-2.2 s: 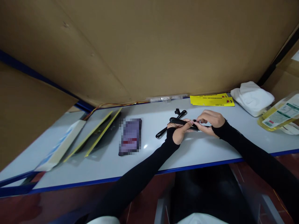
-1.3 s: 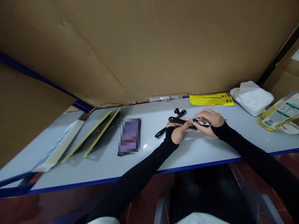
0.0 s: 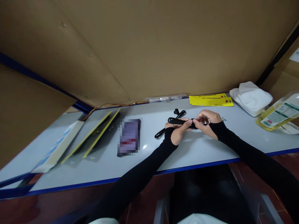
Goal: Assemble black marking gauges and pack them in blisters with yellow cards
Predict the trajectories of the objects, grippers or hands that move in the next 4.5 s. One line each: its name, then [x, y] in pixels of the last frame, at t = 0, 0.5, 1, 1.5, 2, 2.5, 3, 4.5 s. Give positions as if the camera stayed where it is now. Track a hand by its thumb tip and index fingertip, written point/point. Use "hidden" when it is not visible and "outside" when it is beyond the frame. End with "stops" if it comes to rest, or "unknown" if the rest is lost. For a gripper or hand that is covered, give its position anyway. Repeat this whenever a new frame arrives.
black marking gauge: [189, 124] [190, 124] [188, 122] [189, 123] [189, 121] [190, 118] [190, 119] [188, 120]
left hand: [192, 120]/[190, 121] [193, 119]/[190, 121] [189, 117]/[187, 118] [189, 117]/[188, 119] [187, 117]/[189, 115] [193, 125]/[191, 117] [191, 122]/[191, 117] [188, 118]/[189, 117]
right hand: [194, 121]/[199, 124] [194, 121]/[192, 121] [190, 129]/[189, 115] [192, 128]/[188, 116] [193, 121]/[190, 118] [193, 118]/[192, 117] [193, 122]/[189, 117] [191, 123]/[188, 118]

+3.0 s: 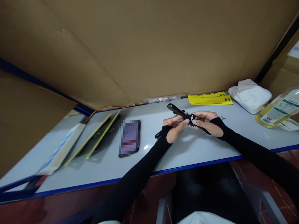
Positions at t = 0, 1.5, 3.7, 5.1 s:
black marking gauge: [189, 118] [187, 119] hidden [199, 108]
clear plastic blister: [165, 98] [165, 98] [177, 107] [186, 115]
left hand: [190, 121]/[190, 117] [187, 117]/[188, 116] [180, 113]/[181, 112] [189, 114]/[187, 106]

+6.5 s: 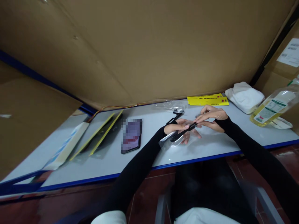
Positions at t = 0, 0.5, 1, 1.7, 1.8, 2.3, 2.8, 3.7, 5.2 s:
black marking gauge: [189, 128] [195, 112] [190, 113] [188, 120] [188, 120] [185, 117] [183, 117] [188, 110] [188, 128]
clear plastic blister: [180, 134] [191, 115] [188, 114] [187, 121] [187, 121] [184, 116] [182, 116] [184, 114] [188, 131]
left hand: [189, 126]/[200, 129] [194, 116]/[187, 106] [193, 116]/[188, 108] [194, 117]/[189, 110] [193, 117]/[189, 110] [190, 113]/[184, 108] [184, 111]/[178, 109] [164, 105]/[175, 107] [193, 120]/[194, 120]
right hand: [197, 123]/[195, 123] [196, 112]/[201, 110] [194, 119]/[191, 122] [193, 120]/[197, 115] [192, 121]/[197, 113] [191, 134]/[190, 112] [192, 136]/[188, 119] [207, 103]/[205, 110] [206, 107]/[207, 103]

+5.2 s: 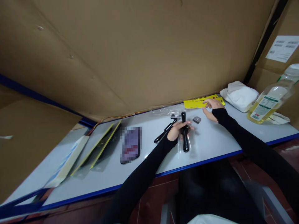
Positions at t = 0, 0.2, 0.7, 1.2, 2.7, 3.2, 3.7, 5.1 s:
black marking gauge: [185, 131] [183, 130] [184, 133] [180, 124] [159, 119] [158, 119] [166, 120] hidden
clear plastic blister: [186, 134] [184, 133] [184, 137] [180, 125] [159, 117] [158, 117] [165, 119] [155, 110]
yellow backing card: [203, 103] [203, 103] [203, 99] [204, 95] [207, 103] [207, 104] [199, 113] [179, 123]
left hand: [189, 123]/[191, 123] [188, 122]/[188, 121] [188, 126]/[192, 123] [179, 117]/[177, 117] [161, 114]/[152, 118] [161, 114]/[152, 118] [177, 115]/[162, 117] [159, 106]/[164, 109]
right hand: [202, 109]/[202, 105] [201, 110]/[201, 102] [205, 99]/[201, 98] [204, 98]/[201, 97] [198, 106]/[194, 108] [199, 107]/[193, 108] [192, 117]/[185, 115] [192, 129]/[190, 122]

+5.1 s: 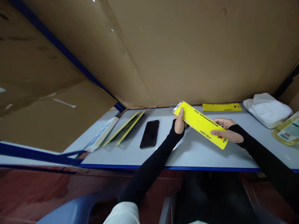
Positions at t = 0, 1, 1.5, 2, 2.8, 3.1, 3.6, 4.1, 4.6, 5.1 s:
black marking gauge body: [188, 124] [188, 124] [188, 124] [188, 124] [188, 124] [188, 124] [202, 119] [198, 123] [204, 119] [202, 120]
yellow backing card: [201, 124] [199, 122] [179, 122] [133, 129] [135, 127] stops
small square metal blade: [214, 125] [214, 125] [214, 125] [214, 125] [214, 125] [214, 125] [213, 125] [212, 121] [204, 117] [204, 118]
left hand: [183, 105]/[185, 108] [192, 111]/[190, 110] [179, 115]/[177, 117] [140, 125]/[132, 123] [185, 128]/[184, 125] [188, 125]/[188, 123] [205, 116]/[207, 116] [200, 116]/[201, 118] [204, 119]/[202, 119] [203, 118]/[198, 121]
right hand: [209, 133]/[208, 126] [206, 131]/[210, 128] [206, 129]/[205, 126] [208, 127]/[208, 127] [215, 122]/[216, 119] [211, 126]/[213, 121] [212, 127]/[212, 123] [207, 123]/[213, 123] [202, 118]/[202, 117] [203, 122]/[202, 119]

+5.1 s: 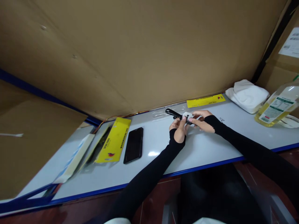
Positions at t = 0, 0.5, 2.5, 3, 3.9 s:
black marking gauge body: [186, 119] [184, 119] [164, 112] [171, 115] [189, 122]
small square metal blade: [187, 116] [188, 117] [170, 110] [175, 112] [188, 119]
small black clamp cap: [179, 118] [179, 118] [179, 118] [208, 133] [190, 120]
left hand: [187, 116]/[183, 120] [188, 115]/[183, 120] [169, 107]/[166, 113] [173, 109]/[170, 115] [187, 116]/[182, 122]
right hand: [188, 120]/[187, 116] [188, 122]/[186, 117] [184, 115]/[183, 115] [211, 139]/[199, 131] [189, 118]/[196, 117]

